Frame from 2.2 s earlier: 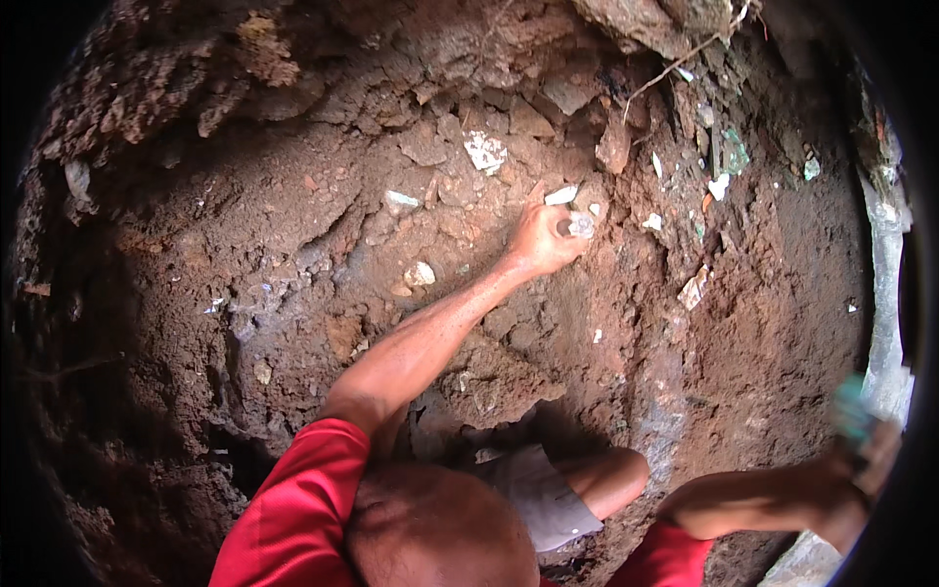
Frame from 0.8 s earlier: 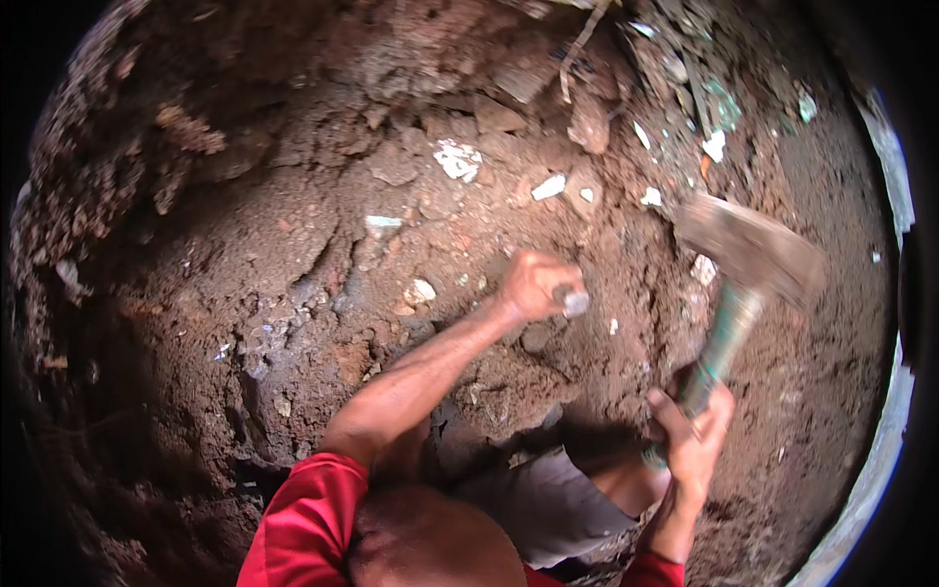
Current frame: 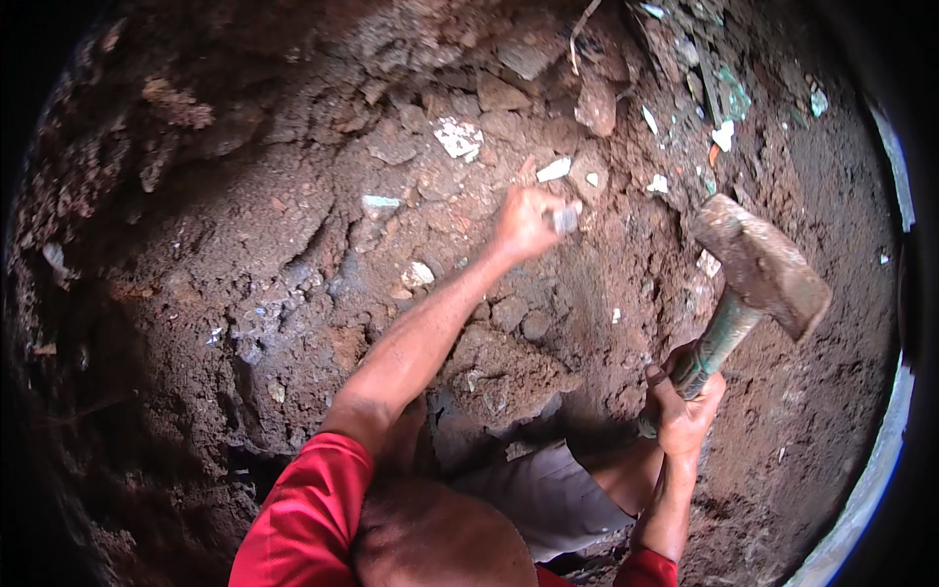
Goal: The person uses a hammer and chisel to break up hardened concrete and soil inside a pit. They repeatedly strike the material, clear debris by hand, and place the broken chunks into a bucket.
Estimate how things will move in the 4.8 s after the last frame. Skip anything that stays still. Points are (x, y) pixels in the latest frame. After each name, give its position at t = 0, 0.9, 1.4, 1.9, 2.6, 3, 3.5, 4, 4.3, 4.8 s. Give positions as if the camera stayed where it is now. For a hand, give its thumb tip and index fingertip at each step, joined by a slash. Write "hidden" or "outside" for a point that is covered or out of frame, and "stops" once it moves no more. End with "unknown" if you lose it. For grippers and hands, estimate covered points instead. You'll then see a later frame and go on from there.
sledgehammer with green handle: (738, 311) (674, 354) (660, 367) (629, 375) (620, 365) (631, 361) (744, 299) (849, 316) (673, 274) (661, 266)
steel chisel: (562, 219) (499, 210) (521, 287) (481, 233) (503, 201) (554, 202) (587, 227) (564, 210) stops
left hand: (573, 208)/(557, 222) (524, 191)/(523, 210) (548, 278)/(544, 278) (512, 208)/(502, 247) (538, 190)/(526, 216) (574, 213)/(563, 225) (593, 242)/(580, 239) (577, 232)/(564, 232) (583, 229)/(572, 230) (580, 237)/(569, 231)
right hand: (654, 369)/(669, 388) (615, 415)/(628, 418) (613, 421)/(626, 429) (611, 420)/(617, 414) (600, 417)/(608, 410) (599, 416)/(610, 414) (713, 333)/(675, 349) (818, 323)/(770, 319) (675, 318)/(662, 359) (667, 297)/(656, 340)

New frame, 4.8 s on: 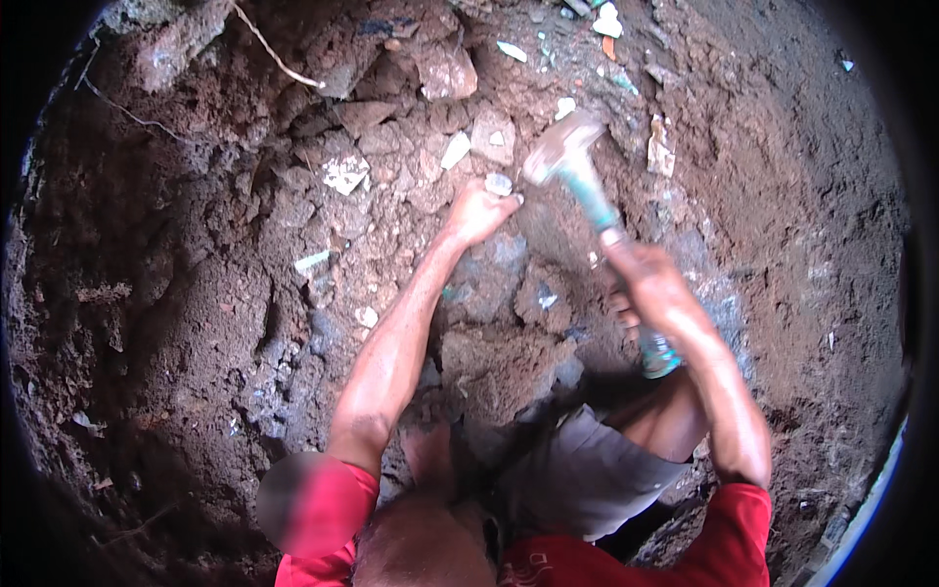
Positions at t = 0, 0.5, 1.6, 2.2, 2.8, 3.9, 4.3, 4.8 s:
sledgehammer with green handle: (590, 198) (558, 215) (637, 310) (609, 306) (602, 304) (616, 303) (640, 301) (632, 312)
steel chisel: (497, 186) (506, 196) (425, 256) (423, 278) (449, 216) (471, 218) (421, 205) (452, 198)
left hand: (518, 202)/(506, 200) (527, 203)/(519, 192) (460, 255)/(439, 281) (459, 227)/(434, 264) (485, 209)/(460, 234) (494, 217)/(477, 227) (457, 201)/(445, 226) (490, 199)/(473, 215)
right hand: (609, 229)/(621, 279) (575, 261)/(592, 308) (639, 355)/(634, 388) (615, 358)/(616, 390) (605, 351)/(606, 381) (598, 377)/(612, 390) (619, 377)/(628, 386) (610, 381)/(624, 392)

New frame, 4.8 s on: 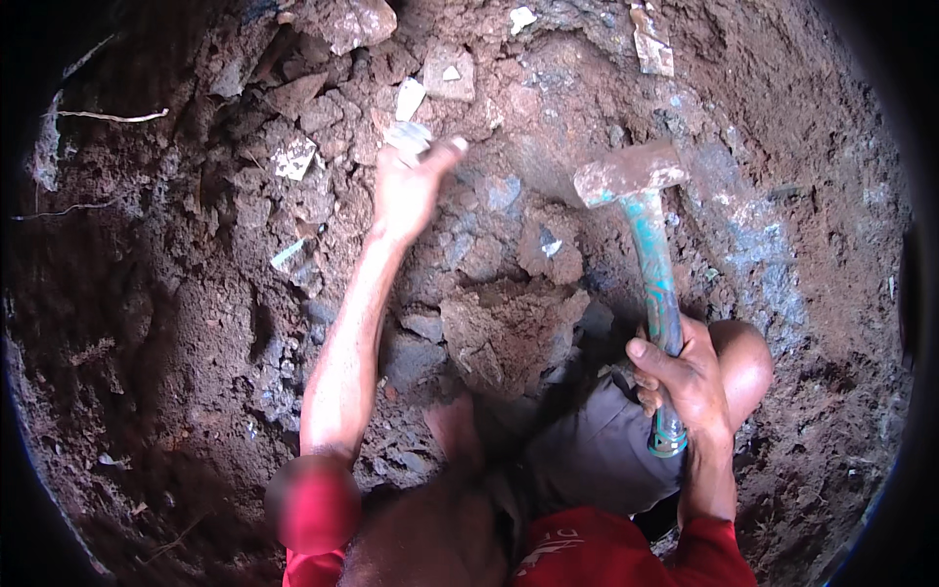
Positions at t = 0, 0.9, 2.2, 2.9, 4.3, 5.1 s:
sledgehammer with green handle: (650, 247) (617, 242) (760, 139) (588, 212) (524, 70) (358, 184)
steel chisel: (409, 144) (409, 146) (485, 148) (390, 183) (378, 213) (383, 220)
left hand: (455, 134)/(438, 157) (448, 144)/(443, 153) (496, 159)/(483, 167) (421, 186)/(404, 208) (402, 202)/(402, 204) (410, 215)/(407, 225)
right hand: (628, 340)/(648, 351) (608, 340)/(631, 349) (728, 244)/(694, 277) (609, 263)/(613, 313) (500, 320)/(541, 292) (440, 293)/(503, 286)

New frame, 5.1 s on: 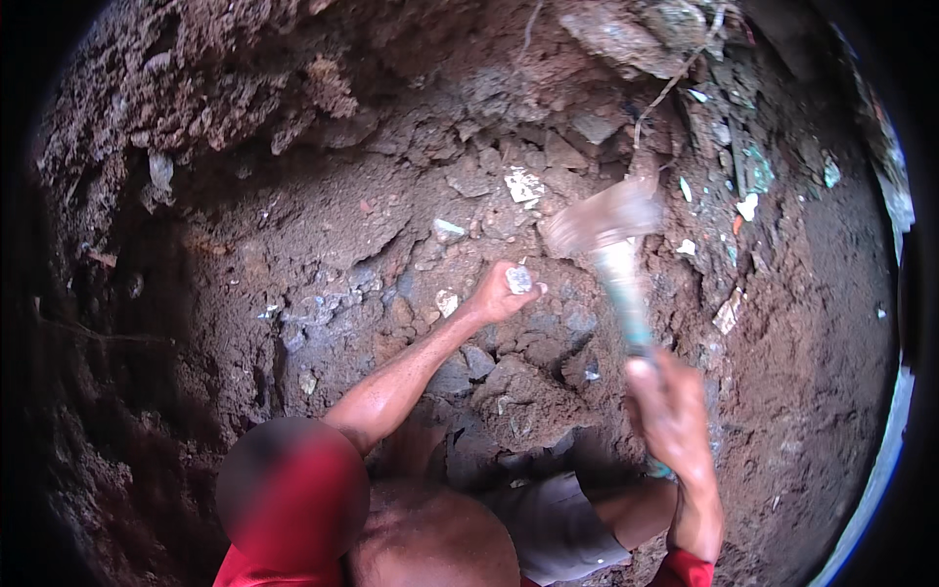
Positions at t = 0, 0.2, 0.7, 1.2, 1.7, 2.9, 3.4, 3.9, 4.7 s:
sledgehammer with green handle: (622, 286) (787, 342) (603, 359) (598, 380) (667, 382) (631, 391) (632, 391) (617, 390) (615, 390)
steel chisel: (516, 280) (522, 290) (429, 328) (550, 294) (544, 319) (509, 254) (482, 229) (459, 268) (466, 264)
left hand: (539, 295)/(526, 298) (542, 298)/(531, 291) (477, 312)/(467, 325) (565, 285)/(548, 299) (593, 306)/(570, 332) (546, 243)/(536, 264) (506, 211)/(491, 252) (488, 263)/(467, 286) (493, 243)/(481, 273)
right hand: (635, 368)/(634, 384) (661, 385)/(650, 394) (598, 412)/(602, 434) (594, 428)/(588, 449) (657, 428)/(636, 450) (622, 443)/(611, 464) (618, 439)/(608, 456) (605, 440)/(602, 461) (601, 441)/(599, 458)

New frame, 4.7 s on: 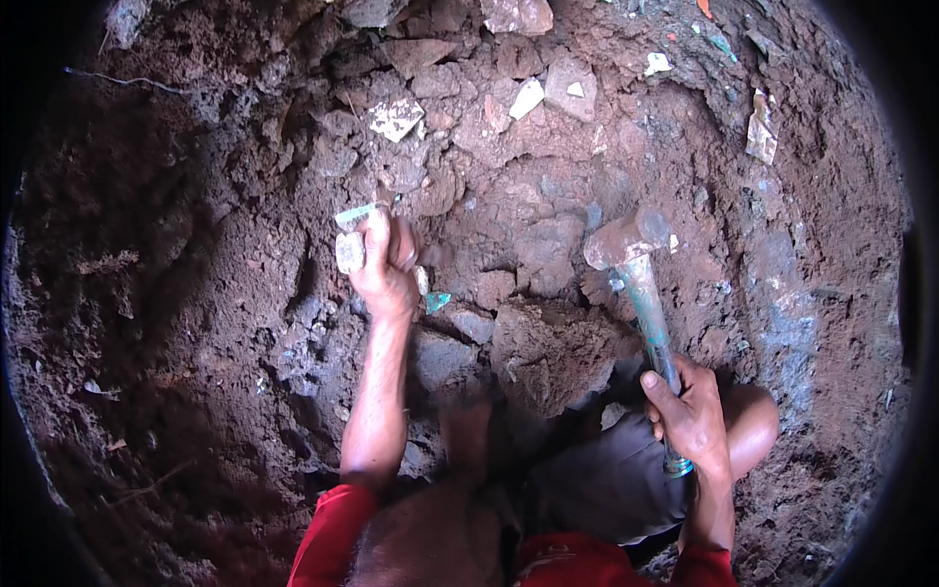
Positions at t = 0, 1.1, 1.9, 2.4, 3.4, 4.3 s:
sledgehammer with green handle: (643, 296) (609, 300) (609, 306) (612, 316) (434, 395) (234, 512)
steel chisel: (362, 252) (426, 233) (395, 284) (367, 319) (362, 362) hidden
left hand: (375, 212)/(391, 247) (442, 205)/(447, 239) (313, 259)/(355, 295) (353, 279)/(361, 315) (366, 324)/(390, 336) (361, 339)/(383, 332)
right hand: (642, 376)/(652, 393) (617, 387)/(639, 399) (618, 396)/(641, 403) (622, 399)/(638, 402) (539, 404)/(553, 359) (292, 494)/(276, 443)

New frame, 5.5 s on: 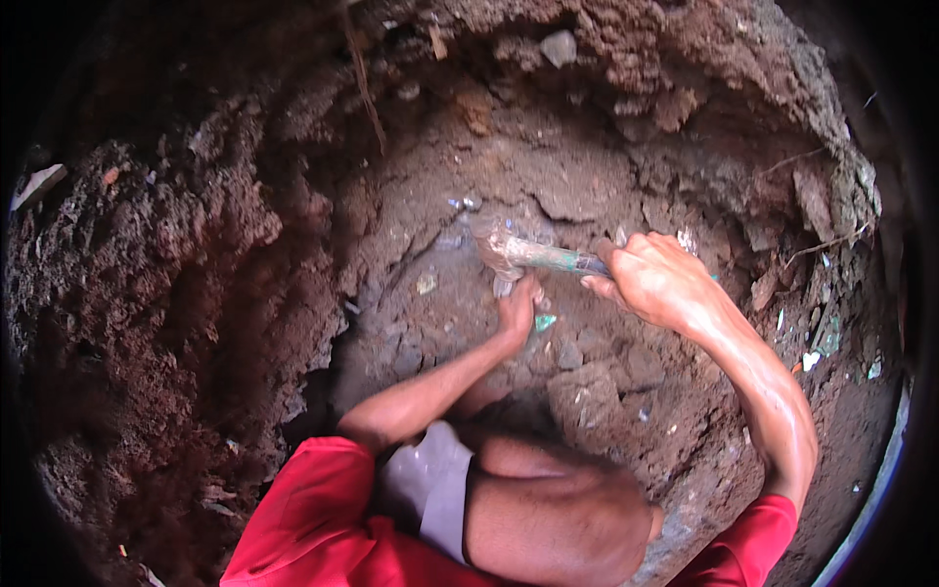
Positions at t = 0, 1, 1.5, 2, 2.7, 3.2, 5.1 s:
sledgehammer with green handle: (540, 255) (533, 266) (534, 268) (714, 377) (689, 436) (692, 428) (550, 356)
steel chisel: (506, 286) (516, 287) (518, 286) (580, 315) (579, 264) (589, 400) (520, 326)
left hand: (527, 271)/(532, 287) (536, 267)/(540, 283) (544, 277)/(548, 287) (609, 318)/(602, 328) (609, 274)/(599, 287) (608, 430)/(601, 419) (557, 313)/(552, 327)
right hand: (598, 285)/(621, 262) (597, 292)/(619, 270) (593, 300)/(617, 286) (701, 427)/(718, 437) (661, 471)/(657, 482) (665, 464)/(655, 472) (591, 401)/(617, 388)

